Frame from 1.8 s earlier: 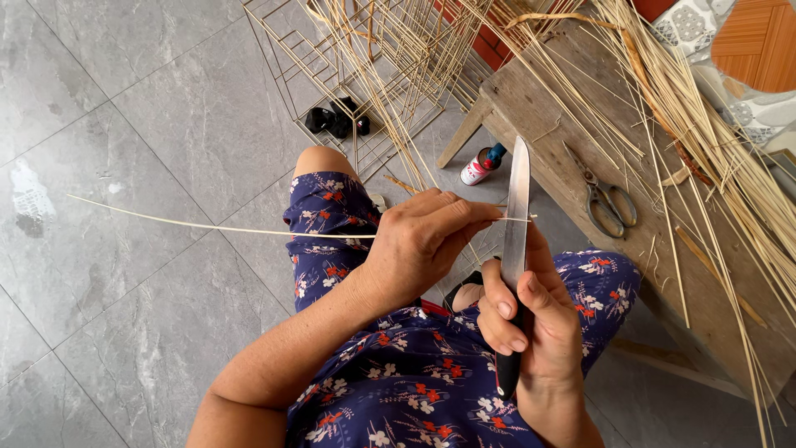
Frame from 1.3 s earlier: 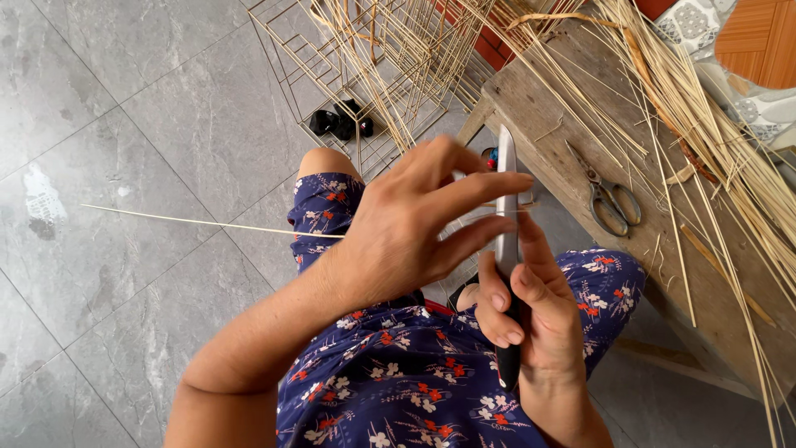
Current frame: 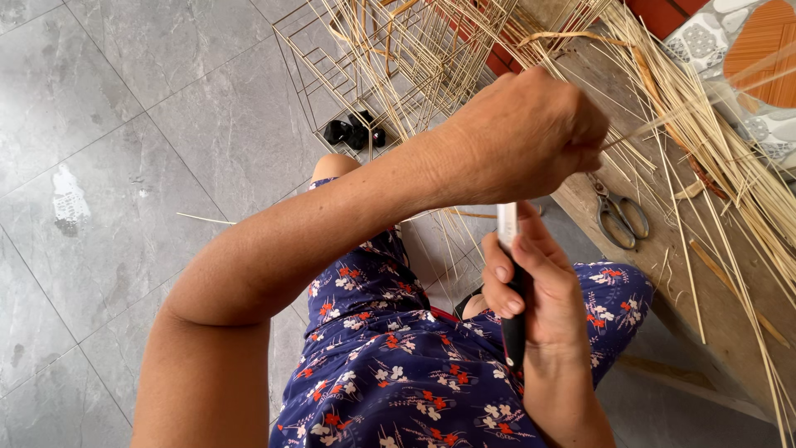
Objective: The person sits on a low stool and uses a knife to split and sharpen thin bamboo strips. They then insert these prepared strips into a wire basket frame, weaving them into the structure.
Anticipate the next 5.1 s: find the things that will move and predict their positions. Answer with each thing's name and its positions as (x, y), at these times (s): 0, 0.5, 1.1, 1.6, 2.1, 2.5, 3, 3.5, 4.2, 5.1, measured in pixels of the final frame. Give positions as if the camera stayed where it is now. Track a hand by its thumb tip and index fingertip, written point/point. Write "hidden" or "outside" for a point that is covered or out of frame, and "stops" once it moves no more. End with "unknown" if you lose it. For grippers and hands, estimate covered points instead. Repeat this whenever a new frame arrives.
knife with black handle: (509, 246) (492, 239) (522, 230) (511, 224) (476, 225) (511, 223) (447, 236) (506, 220) (450, 236) (459, 237)
thin bamboo strip: (504, 187) (467, 198) (575, 162) (536, 169) (547, 148) (555, 157) (526, 148) (536, 156) (503, 142) (548, 125)
left hand: (595, 160)/(573, 159) (671, 71)/(628, 41) (565, 170)/(555, 167) (618, 143)/(607, 146) (693, 72)/(682, 75) (534, 172)/(533, 170) (660, 54)/(650, 55) (502, 179)/(512, 173) (626, 27)/(608, 34) (580, 107)/(570, 103)
right hand: (529, 237)/(506, 195) (506, 228)/(486, 193) (543, 223)/(518, 181) (525, 221)/(503, 184) (485, 224)/(465, 193) (527, 211)/(507, 182) (455, 231)/(439, 207) (516, 207)/(496, 185) (459, 231)/(439, 211) (465, 227)/(445, 206)

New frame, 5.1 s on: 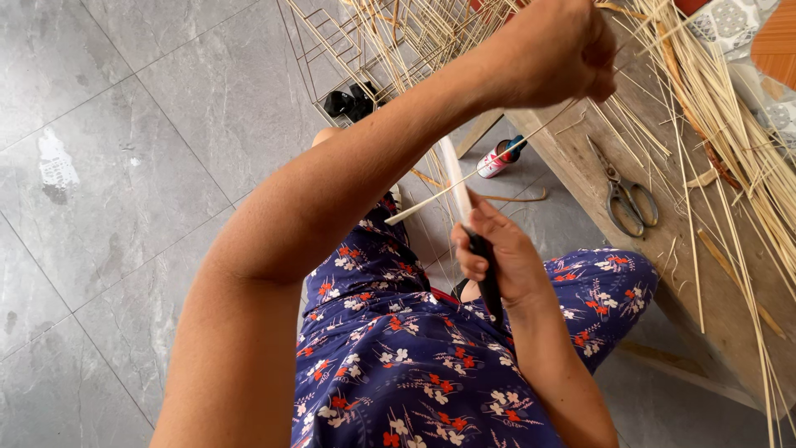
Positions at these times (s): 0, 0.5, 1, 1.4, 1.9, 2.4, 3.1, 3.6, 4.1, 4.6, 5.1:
knife with black handle: (469, 221) (454, 253) (553, 246) (478, 221) (523, 222) (506, 206) (619, 184) (609, 170) (587, 141) (596, 142) (751, 90)
thin bamboo strip: (572, 106) (545, 54) (492, 110) (451, 153) (385, 82) (416, 86) (475, 44) (494, 48) (504, 123) (540, 144) (528, 191)
right hand: (477, 212)/(455, 189) (456, 239)/(440, 219) (533, 236)/(519, 225) (458, 221)/(447, 206) (509, 221)/(499, 209) (502, 210)/(493, 206) (610, 193)/(600, 187) (692, 206)/(690, 196) (548, 147)/(555, 133) (544, 147)/(547, 148) (699, 81)/(695, 98)

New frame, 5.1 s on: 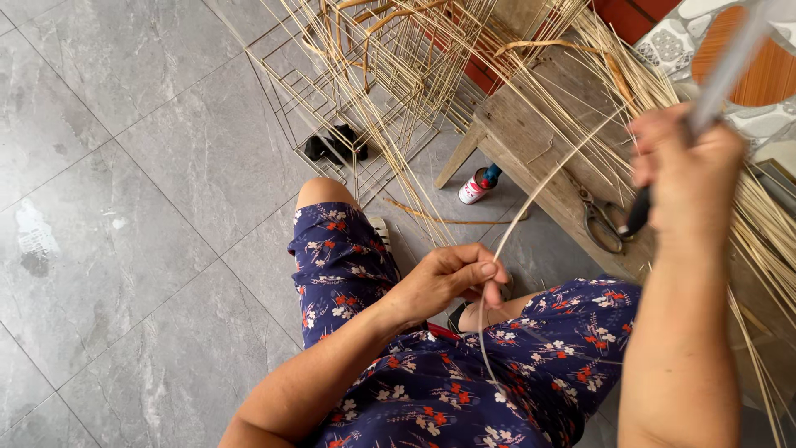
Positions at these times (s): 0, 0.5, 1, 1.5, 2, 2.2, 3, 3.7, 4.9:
knife with black handle: (696, 124) (603, 190) (513, 252) (480, 222) (433, 208) (432, 200) (429, 147) hidden (430, 124)
thin bamboo strip: (510, 228) (441, 237) (426, 205) (445, 192) (409, 187) (409, 185) (427, 161) (407, 153) hidden
left hand: (488, 263)/(501, 281) (439, 242)/(454, 253) (392, 162)/(405, 172) (395, 142)/(401, 120) (381, 141)/(395, 144) (372, 137)/(389, 144) outside (395, 181)/(385, 174) (442, 168)/(442, 154)

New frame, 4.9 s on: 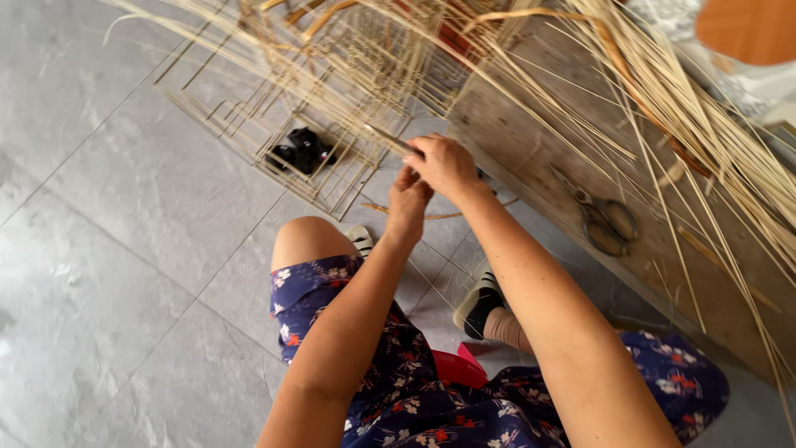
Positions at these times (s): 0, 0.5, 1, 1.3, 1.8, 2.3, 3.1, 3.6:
knife with black handle: (413, 152) (542, 194) (670, 235) (650, 231) (653, 227) (662, 197) (671, 221) (671, 221)
left hand: (430, 175)/(427, 158) (438, 178)/(426, 156) (419, 190)/(406, 164) (403, 321)/(410, 297) (342, 265)/(340, 239) (390, 316)/(397, 295) (401, 326)/(404, 297) (395, 240)/(394, 233)
right hand: (407, 157)/(413, 143) (537, 170)/(540, 155) (614, 197)/(624, 175) (605, 193)/(612, 174) (613, 195)/(622, 172) (626, 216)/(628, 196) (613, 234)/(608, 201) (597, 233)/(587, 211)

